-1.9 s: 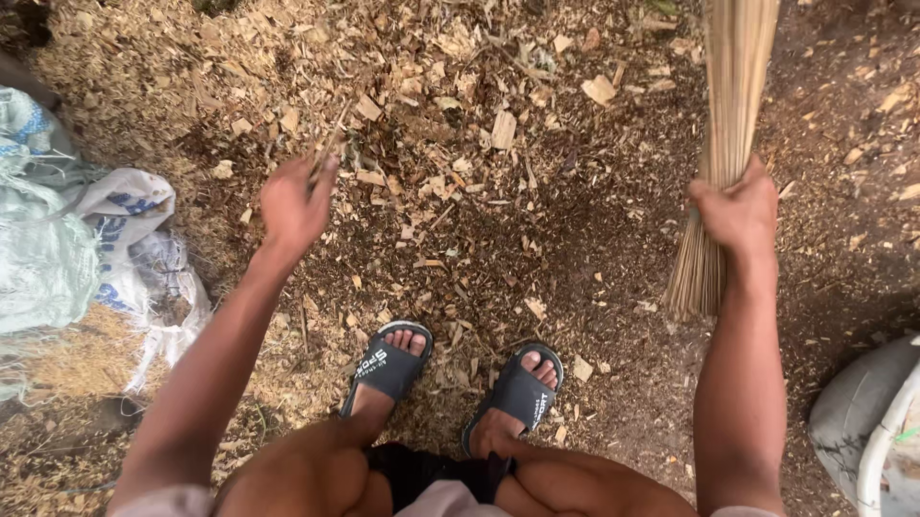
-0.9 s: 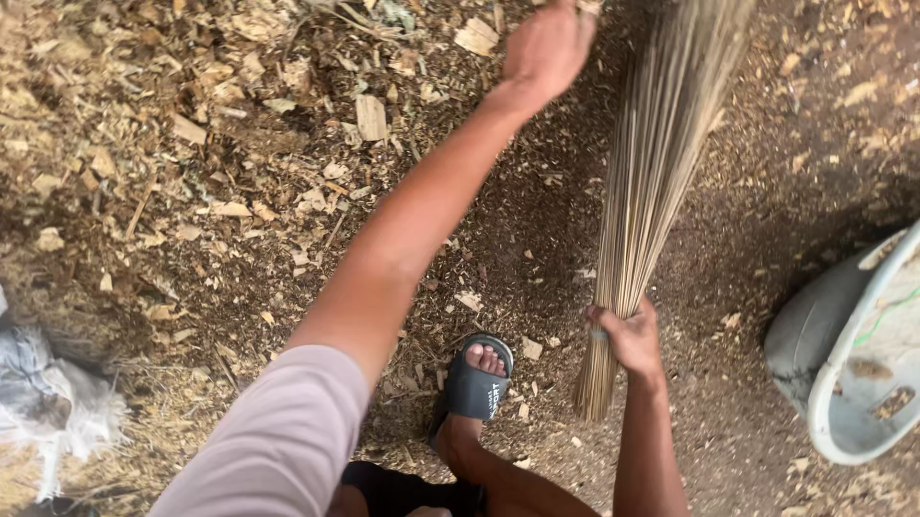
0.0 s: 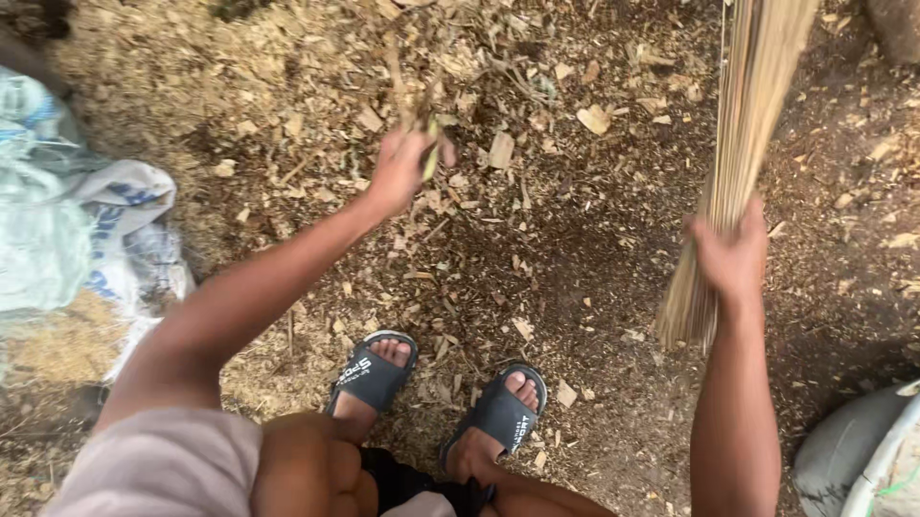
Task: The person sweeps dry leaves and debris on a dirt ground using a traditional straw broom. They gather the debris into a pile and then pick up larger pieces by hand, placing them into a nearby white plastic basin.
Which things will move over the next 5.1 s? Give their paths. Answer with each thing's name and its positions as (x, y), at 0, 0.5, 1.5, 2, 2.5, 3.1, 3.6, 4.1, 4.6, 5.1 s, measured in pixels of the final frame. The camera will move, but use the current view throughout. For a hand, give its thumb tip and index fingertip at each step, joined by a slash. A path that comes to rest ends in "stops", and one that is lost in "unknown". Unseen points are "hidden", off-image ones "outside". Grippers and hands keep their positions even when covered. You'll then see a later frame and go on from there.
straw broom: (740, 144) (589, 158) (547, 284) (570, 300) (657, 361) (647, 414) (677, 402) (585, 418) (586, 504) outside
bunch of dry twigs: (420, 126) (311, 206) (417, 210) hidden hidden hidden (892, 501) (892, 501) hidden hidden
left hand: (428, 130)/(447, 146) (328, 219)/(317, 224) (397, 222)/(390, 210) (496, 101)/(486, 102) (530, 141)/(522, 138) (837, 376)/(809, 362) outside outside/(342, 516) outside (450, 434)/(460, 414)
right hand: (694, 218)/(722, 190) (607, 253)/(629, 202) (540, 394)/(573, 360) (551, 407)/(582, 372) (603, 456)/(639, 441) outside/(640, 510) (637, 510)/(674, 488) (665, 474)/(654, 437) (619, 509)/(610, 475) outside

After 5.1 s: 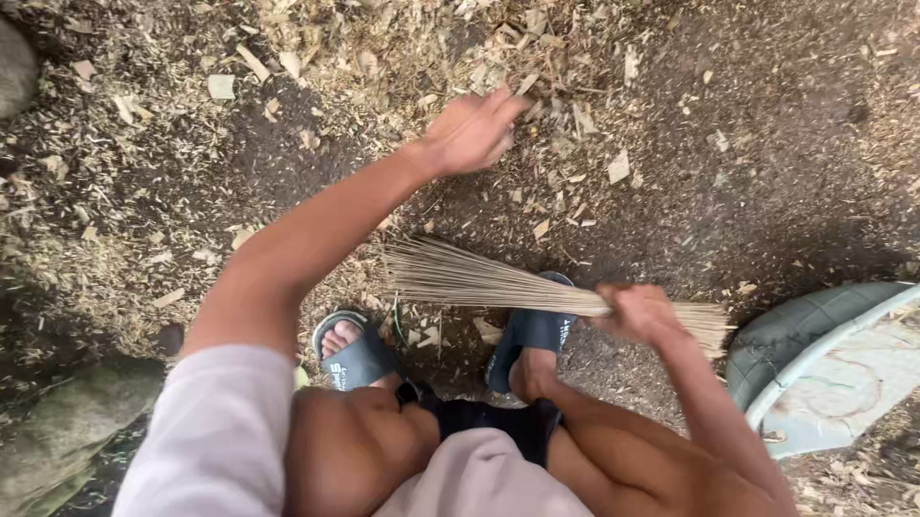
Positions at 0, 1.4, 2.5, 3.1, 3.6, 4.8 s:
straw broom: (539, 293) (520, 271) (669, 159) (650, 107) (647, 117) (709, 162)
green plastic strip with dry debris: (398, 319) (398, 319) (398, 319) (398, 319) (407, 258) (405, 97)
left hand: (491, 125)/(515, 107) (580, 137)/(590, 128) (426, 163)/(420, 161) (397, 310)/(414, 296) (385, 266)/(377, 268) (399, 122)/(378, 105)
right hand: (587, 323)/(602, 300) (576, 313)/(592, 295) (702, 206)/(735, 191) (657, 158)/(694, 141) (639, 159)/(680, 151) (757, 208)/(777, 208)

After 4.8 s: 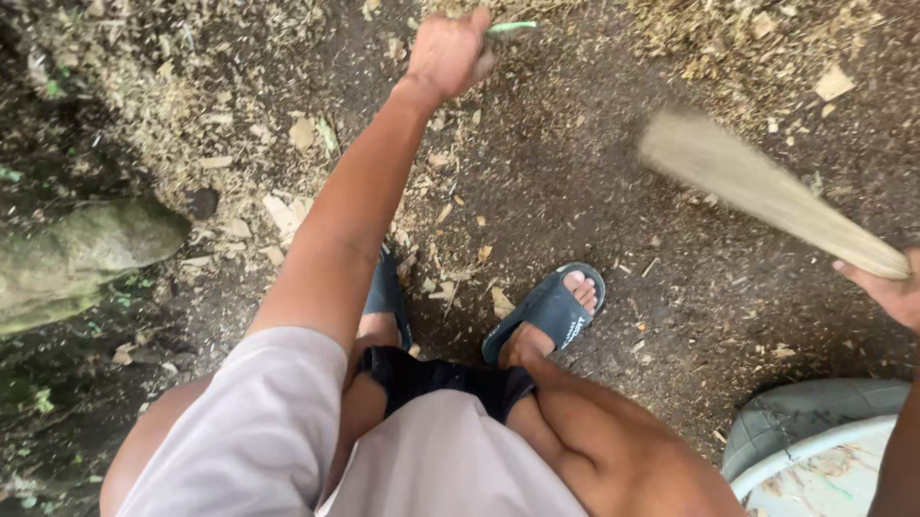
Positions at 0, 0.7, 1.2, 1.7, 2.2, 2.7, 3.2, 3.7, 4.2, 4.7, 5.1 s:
straw broom: (791, 204) (664, 229) (586, 234) (603, 220) (596, 214) (597, 211) (634, 240) (622, 204) (628, 137) (501, 167) (767, 3)
green plastic strip with dry debris: (506, 27) (501, 2) outside outside outside outside outside (816, 469) stops
left hand: (489, 57)/(475, 31) (486, 13)/outside outside outside outside (670, 7)/outside outside (918, 449)/outside (160, 187)/(130, 154) (302, 274)/(288, 250) (346, 214)/(335, 191)
right hand: (827, 265)/(849, 273) (684, 278)/(717, 278) (602, 305)/(624, 306) (602, 297)/(620, 301) (604, 293)/(618, 301) (606, 291)/(619, 301) (630, 303)/(634, 307) (621, 307)/(640, 301) (664, 184)/(714, 168) (556, 204)/(592, 181) (683, 129)/(708, 134)

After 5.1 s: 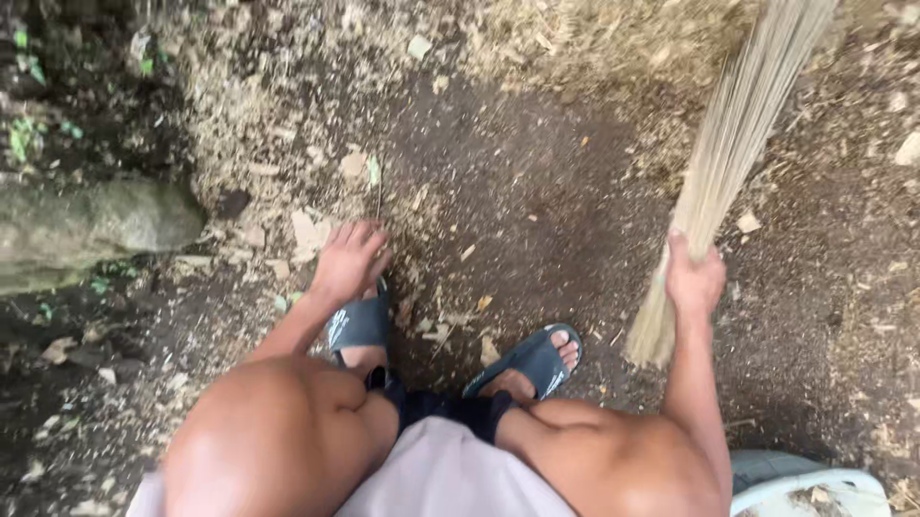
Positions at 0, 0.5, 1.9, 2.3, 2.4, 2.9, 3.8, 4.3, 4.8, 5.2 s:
straw broom: (719, 165) (475, 176) (606, 271) (604, 283) (600, 280) (603, 242) (607, 261) (598, 246) (597, 173) (635, 239)
small bunch of dry stalks and leaves: hidden hidden hidden hidden (544, 77) (645, 198) hidden hidden hidden hidden
left hand: (384, 252)/(380, 230) (379, 208)/(366, 204) unknown
right hand: (664, 235)/(675, 243) (503, 236)/(531, 236) (592, 336)/(600, 340) (589, 342)/(598, 348) (586, 339)/(595, 346) (601, 280)/(618, 242) outside (578, 306)/(617, 287) (591, 205)/(628, 193) (649, 289)/(682, 259)

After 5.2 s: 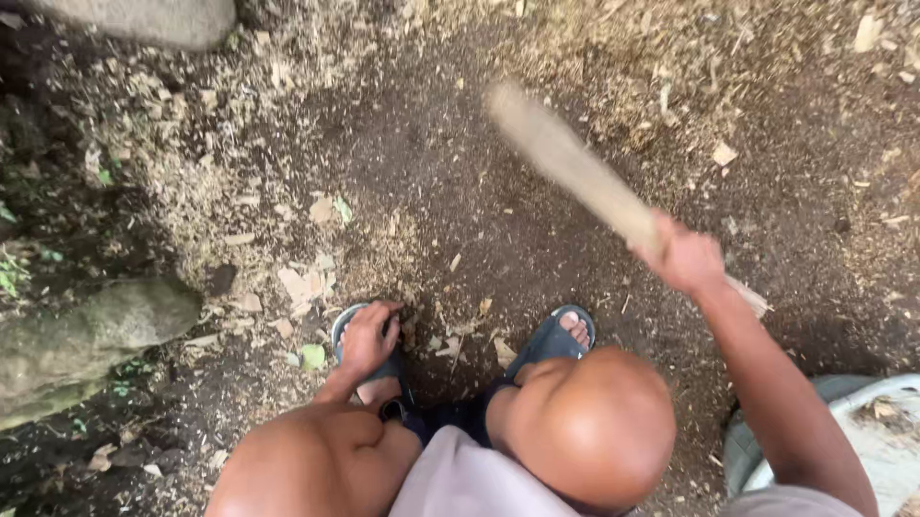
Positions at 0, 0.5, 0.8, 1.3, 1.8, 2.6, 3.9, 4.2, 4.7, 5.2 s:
straw broom: (611, 198) (808, 120) (709, 143) (747, 102) (603, 210) (873, 228) (383, 222) (411, 189) (427, 216) (531, 230)
small dark stone: hidden hidden hidden hidden hidden hidden hidden (338, 296) (323, 264) (361, 34)
left hand: (395, 321)/(398, 306) (401, 322)/(404, 310) (402, 319)/(405, 308) (404, 318)/(407, 307) (399, 329)/(404, 318) (401, 320)/(409, 308) (361, 291)/(336, 258) (347, 299)/(331, 283) (338, 258)/(322, 243) (368, 27)/(370, 33)
right hand: (639, 244)/(665, 205) (791, 148)/(839, 141) (703, 190)/(745, 165) (722, 119)/(764, 98) (610, 244)/(629, 214) (829, 302)/(863, 316) (443, 262)/(466, 232) (450, 233)/(476, 226) (476, 254)/(501, 237) (564, 253)/(598, 244)

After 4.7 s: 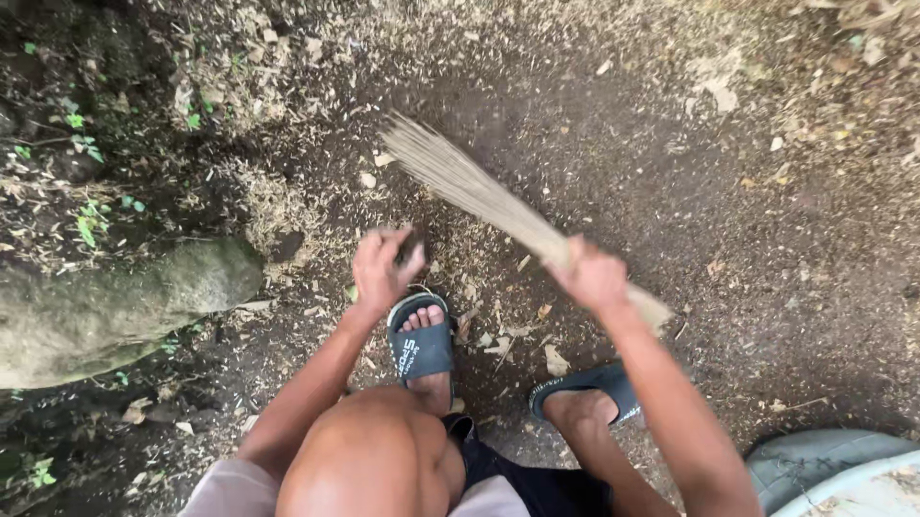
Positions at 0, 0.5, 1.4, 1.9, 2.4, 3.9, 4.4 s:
straw broom: (510, 215) (612, 249) (450, 163) (446, 72) (443, 18) (845, 283) (616, 300)
small dark stone: (404, 251) (479, 2) (339, 245) (371, 254) (382, 262) (484, 228) (504, 237)
left hand: (419, 248)/(408, 230) outside/(488, 1) (350, 233)/(338, 227) (384, 235)/(372, 228) (397, 249)/(385, 241) (498, 229)/(501, 222) (519, 232)/(526, 226)
right hand: (551, 262)/(578, 248) (639, 276)/(674, 273) (486, 220)/(518, 202) (443, 109)/(462, 107) (433, 41)/(452, 39) (813, 316)/(851, 343) (657, 333)/(672, 302)

